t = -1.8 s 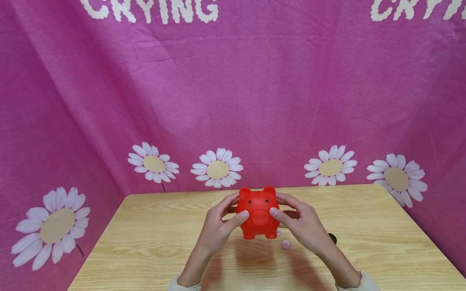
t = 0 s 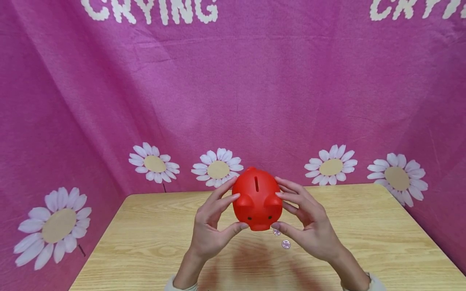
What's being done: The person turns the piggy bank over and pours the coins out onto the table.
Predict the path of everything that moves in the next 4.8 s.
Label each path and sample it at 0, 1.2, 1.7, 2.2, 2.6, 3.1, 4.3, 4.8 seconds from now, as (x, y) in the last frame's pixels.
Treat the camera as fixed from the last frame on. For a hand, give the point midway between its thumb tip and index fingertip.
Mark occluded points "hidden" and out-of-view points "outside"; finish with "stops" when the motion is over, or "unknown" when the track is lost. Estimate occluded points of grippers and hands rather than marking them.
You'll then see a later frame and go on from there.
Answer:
red piggy bank: (257, 199) (257, 215) (257, 198) (256, 199) (255, 199) (256, 199) (256, 216) (256, 201)
right hand: (275, 208) (269, 202) (273, 204) (273, 208) (271, 203) (272, 205) (269, 200) (272, 201)

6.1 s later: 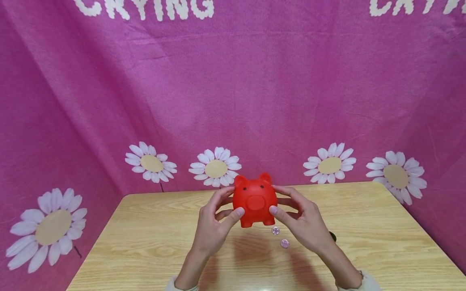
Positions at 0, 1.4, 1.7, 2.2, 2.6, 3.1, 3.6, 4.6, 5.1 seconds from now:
red piggy bank: (255, 200) (256, 197) (255, 197) (255, 200) (255, 206) (255, 213) (255, 201) (254, 201) (254, 214)
left hand: (243, 195) (243, 203) (243, 204) (242, 197) (246, 196) (247, 199) (245, 196) (243, 197) (246, 200)
right hand: (271, 196) (276, 204) (276, 205) (272, 198) (269, 198) (268, 200) (269, 198) (271, 199) (267, 201)

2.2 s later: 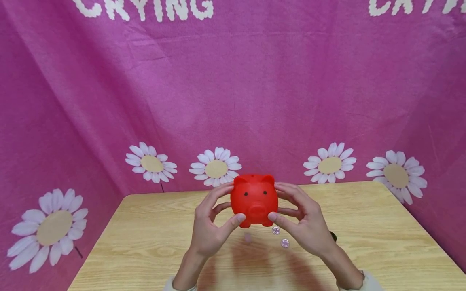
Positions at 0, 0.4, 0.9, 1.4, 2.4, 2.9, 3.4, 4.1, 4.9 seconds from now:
red piggy bank: (255, 200) (255, 206) (255, 212) (255, 201) (254, 201) (254, 214) (255, 209) (257, 194) (255, 201)

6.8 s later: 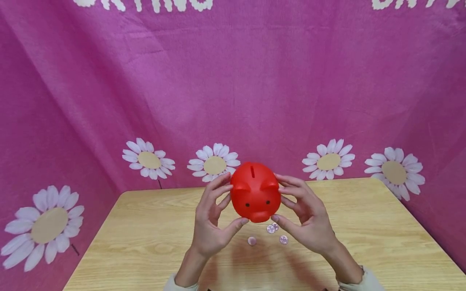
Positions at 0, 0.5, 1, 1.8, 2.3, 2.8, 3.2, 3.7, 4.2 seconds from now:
red piggy bank: (256, 192) (256, 196) (256, 199) (255, 198) (256, 196) (255, 199) (256, 208) stops

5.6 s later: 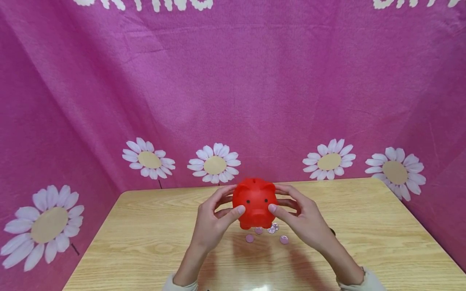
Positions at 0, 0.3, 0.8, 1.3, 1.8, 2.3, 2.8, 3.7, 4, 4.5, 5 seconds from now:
red piggy bank: (255, 203) (257, 210) (256, 214) (256, 202) (256, 197) (255, 198) (255, 208) (255, 211) (254, 197) (253, 195) (253, 203)
right hand: (270, 195) (269, 197) (268, 200) (271, 195) (276, 204) (274, 201) (269, 196) (268, 199) (273, 198) (273, 199) (270, 194)

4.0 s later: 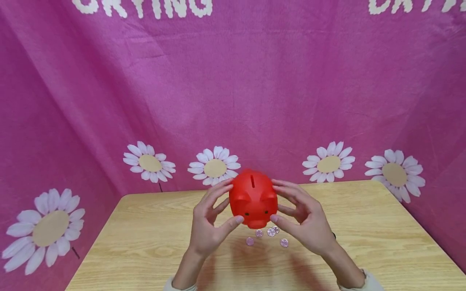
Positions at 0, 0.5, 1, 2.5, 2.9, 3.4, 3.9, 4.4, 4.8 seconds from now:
red piggy bank: (253, 199) (253, 197) (253, 205) (253, 213) (253, 196) (252, 200) (252, 212) (251, 219) (251, 214)

